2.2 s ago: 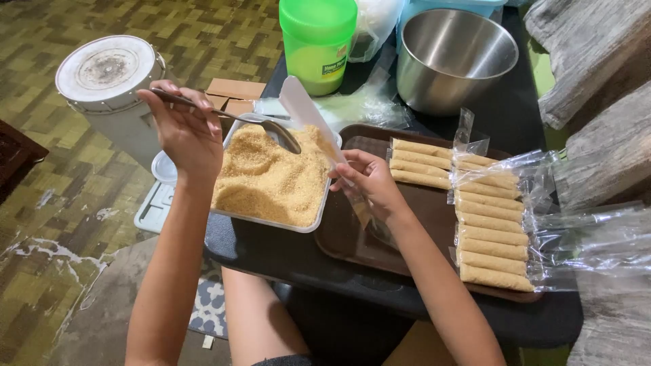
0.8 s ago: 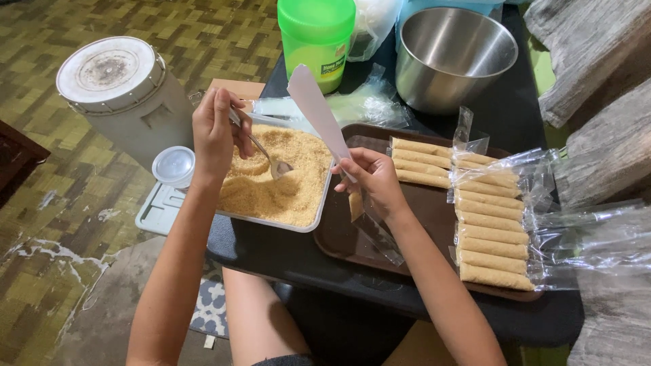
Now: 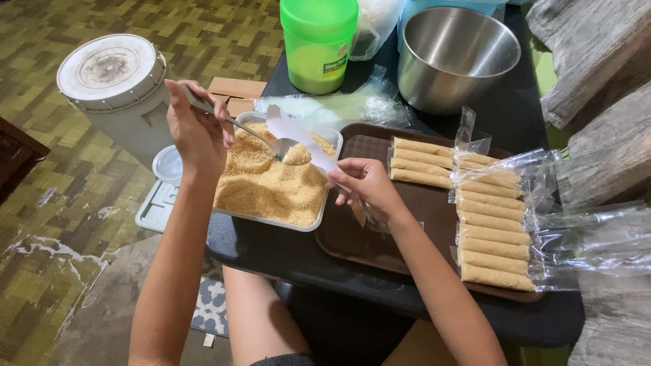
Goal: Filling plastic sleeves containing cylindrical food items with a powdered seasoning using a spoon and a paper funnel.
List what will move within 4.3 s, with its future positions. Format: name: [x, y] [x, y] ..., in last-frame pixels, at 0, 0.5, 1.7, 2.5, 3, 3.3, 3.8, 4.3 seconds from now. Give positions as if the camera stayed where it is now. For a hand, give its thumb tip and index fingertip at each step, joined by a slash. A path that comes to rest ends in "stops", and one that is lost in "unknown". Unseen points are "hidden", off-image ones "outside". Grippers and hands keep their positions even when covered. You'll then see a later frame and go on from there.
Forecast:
metal spoon: [245, 128] [247, 120] [239, 121] [245, 119] [264, 142] [263, 145] [257, 145] [244, 127]
white paper funnel: [308, 148] [306, 154] [316, 122] [327, 117] [340, 117] [338, 109] [314, 133] [304, 159]
clear plastic sleeve with powder: [363, 215] [363, 216] [365, 217] [364, 216] [351, 216] [353, 219] [359, 231] [359, 231]
left hand: [162, 86]/[200, 91] [163, 90]/[201, 90] [148, 93]/[191, 95] [155, 88]/[199, 92] [217, 93]/[248, 108] [224, 92]/[252, 109] [200, 84]/[231, 101] [165, 88]/[201, 92]
right hand: [326, 173]/[325, 168] [327, 178]/[324, 173] [336, 165]/[333, 155] [337, 166]/[334, 154] [342, 168]/[339, 155] [344, 161]/[340, 151] [334, 168]/[332, 163] [321, 185]/[317, 177]

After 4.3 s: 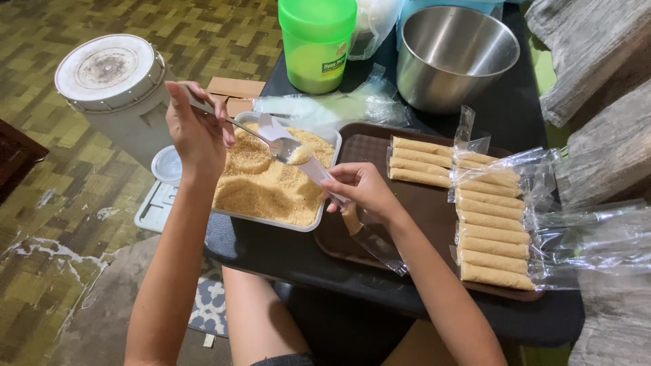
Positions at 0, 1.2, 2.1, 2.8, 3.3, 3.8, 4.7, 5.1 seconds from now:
metal spoon: [243, 127] [229, 104] [242, 116] [248, 126] [238, 122] [249, 139] [245, 139] [239, 123]
white paper funnel: [303, 159] [310, 124] [379, 71] [479, 25] [482, 17] [327, 107] [295, 137] [295, 152]
clear plastic sleeve with powder: [359, 231] [360, 230] [360, 188] [399, 193] [412, 177] [408, 227] [372, 219] [372, 219]
left hand: [164, 88]/[200, 92] [136, 98]/[172, 89] [154, 90]/[197, 94] [174, 91]/[212, 96] [171, 95]/[204, 96] [201, 92]/[234, 111] [173, 84]/[207, 92] [156, 91]/[190, 90]
right hand: [321, 185]/[317, 177] [329, 173]/[327, 163] [362, 138]/[364, 130] [446, 88]/[433, 76] [461, 100]/[458, 102] [357, 145]/[357, 148] [326, 160]/[323, 158] [323, 166]/[319, 165]

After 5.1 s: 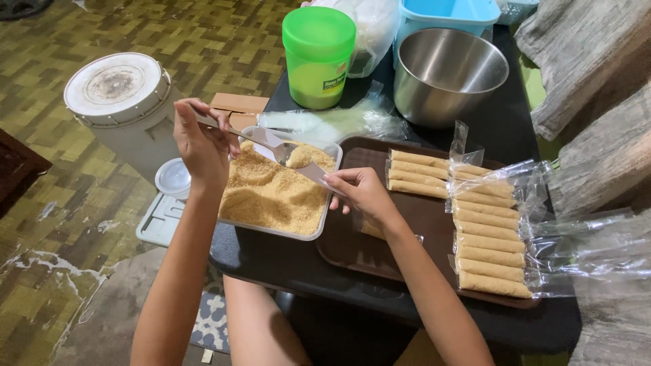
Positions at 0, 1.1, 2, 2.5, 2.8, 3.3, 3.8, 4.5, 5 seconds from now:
white paper funnel: [299, 165] [306, 160] [318, 125] [324, 124] [366, 84] [437, 53] [483, 100] [448, 107] [551, 71]
clear plastic sleeve with powder: [372, 228] [371, 226] [371, 224] [371, 216] [381, 210] [383, 193] [415, 205] [414, 209] [483, 213]
left hand: [172, 108]/[202, 107] [159, 119]/[193, 111] [162, 111]/[194, 110] [163, 110]/[195, 110] [164, 110]/[196, 110] [163, 108]/[196, 110] [163, 110]/[196, 110] [182, 105]/[213, 107] [187, 107]/[215, 114]
right hand: [326, 177]/[321, 176] [328, 174]/[323, 175] [340, 165]/[336, 159] [340, 166]/[340, 157] [366, 147]/[370, 135] [409, 119]/[416, 106] [457, 148]/[470, 139] [437, 157]/[446, 147] [509, 135]/[497, 144]

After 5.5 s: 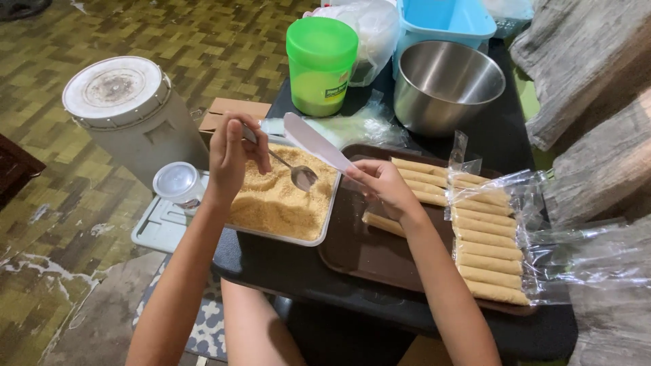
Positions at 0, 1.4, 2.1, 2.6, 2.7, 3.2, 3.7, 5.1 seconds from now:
metal spoon: [276, 157] [263, 145] [271, 142] [261, 136] [260, 142] [262, 146] stops
white paper funnel: [320, 145] [309, 174] [313, 173] [312, 168] [317, 158] [332, 136] [345, 128] [520, 147]
clear plastic sleeve with powder: [384, 224] [379, 228] [380, 228] [381, 228] [381, 227] [380, 224] [383, 222] [438, 206]
left hand: [228, 122]/[254, 125] [197, 112]/[223, 115] [194, 121]/[225, 118] [177, 118]/[207, 114] [175, 118]/[205, 115] [182, 115]/[211, 114] [184, 114]/[215, 115] [194, 111]/[222, 118]
right hand: [345, 168]/[342, 167] [334, 186]/[330, 185] [336, 185]/[331, 185] [338, 182]/[333, 182] [343, 178]/[338, 176] [355, 165]/[349, 164] [355, 166]/[353, 160] [481, 178]/[492, 163]

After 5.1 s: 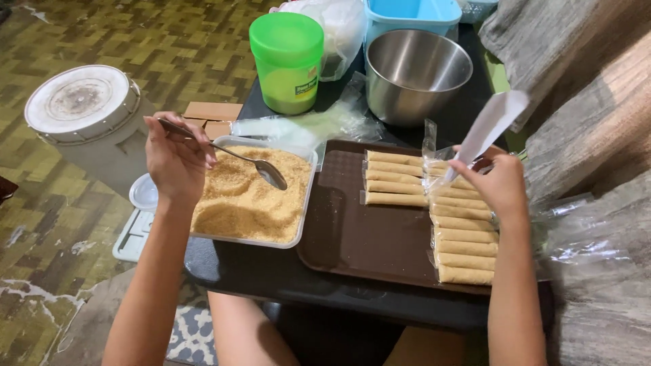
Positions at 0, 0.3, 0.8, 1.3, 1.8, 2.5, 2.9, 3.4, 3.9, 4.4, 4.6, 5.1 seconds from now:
metal spoon: [226, 151] [228, 153] [228, 153] [232, 170] [233, 165] [230, 157] stops
white paper funnel: [486, 132] [494, 137] [506, 140] [443, 131] [382, 159] [393, 150] [402, 149] [369, 183] [311, 149] [287, 160] [291, 162] [292, 162]
clear plastic sleeve with powder: [401, 199] [403, 200] [422, 202] stops
empty clear plastic sleeve: hidden hidden hidden hidden hidden hidden [363, 175] [348, 196] stops
left hand: [147, 120]/[180, 125] [144, 122]/[177, 121] [144, 122]/[176, 122] [211, 125]/[229, 151] [210, 121]/[206, 111] [328, 164]/[326, 163] [354, 169]/[352, 172] [374, 217]/[361, 186] [310, 147]/[310, 144] [279, 149]/[286, 155] [283, 151]/[289, 159] [287, 149]/[292, 155]
right hand: [452, 165]/[462, 149] [456, 169]/[466, 154] [469, 151]/[475, 145] [407, 148]/[413, 144] [367, 175]/[377, 184] [368, 176]/[374, 179] [369, 186]/[376, 169] [351, 212]/[359, 204] [353, 207]/[356, 204] [355, 205]/[355, 198] stops

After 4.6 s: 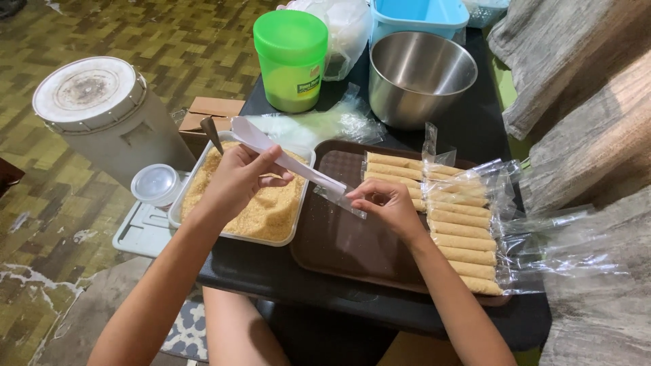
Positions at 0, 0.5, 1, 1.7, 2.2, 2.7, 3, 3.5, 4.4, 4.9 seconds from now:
metal spoon: [217, 141] [217, 141] [217, 141] [217, 141] [217, 141] [217, 141] [217, 141] [217, 141] [217, 141] [221, 158]
white paper funnel: [286, 159] [287, 158] [283, 159] [303, 174] [311, 168] [307, 173] [310, 180] [321, 170] [430, 81] [295, 142]
empty clear plastic sleeve: [341, 200] [341, 198] [342, 197] [354, 203] [354, 203] [354, 205] [353, 202] [350, 210] [436, 191] [350, 208]
left hand: [278, 147]/[285, 155] [282, 145]/[287, 152] [275, 146]/[282, 153] [307, 174]/[314, 166] [313, 171]/[317, 161] [309, 174]/[315, 162] [315, 179]/[323, 171] [193, 169]/[210, 175] [165, 145]/[156, 121] [230, 129]/[239, 143]
right hand: [349, 203]/[349, 196] [348, 201]/[348, 194] [349, 197]/[349, 190] [348, 202]/[348, 195] [344, 198]/[341, 193] [345, 200]/[341, 194] [341, 205]/[337, 194] [351, 194]/[345, 189] [441, 138]/[421, 150] [313, 170]/[309, 170]

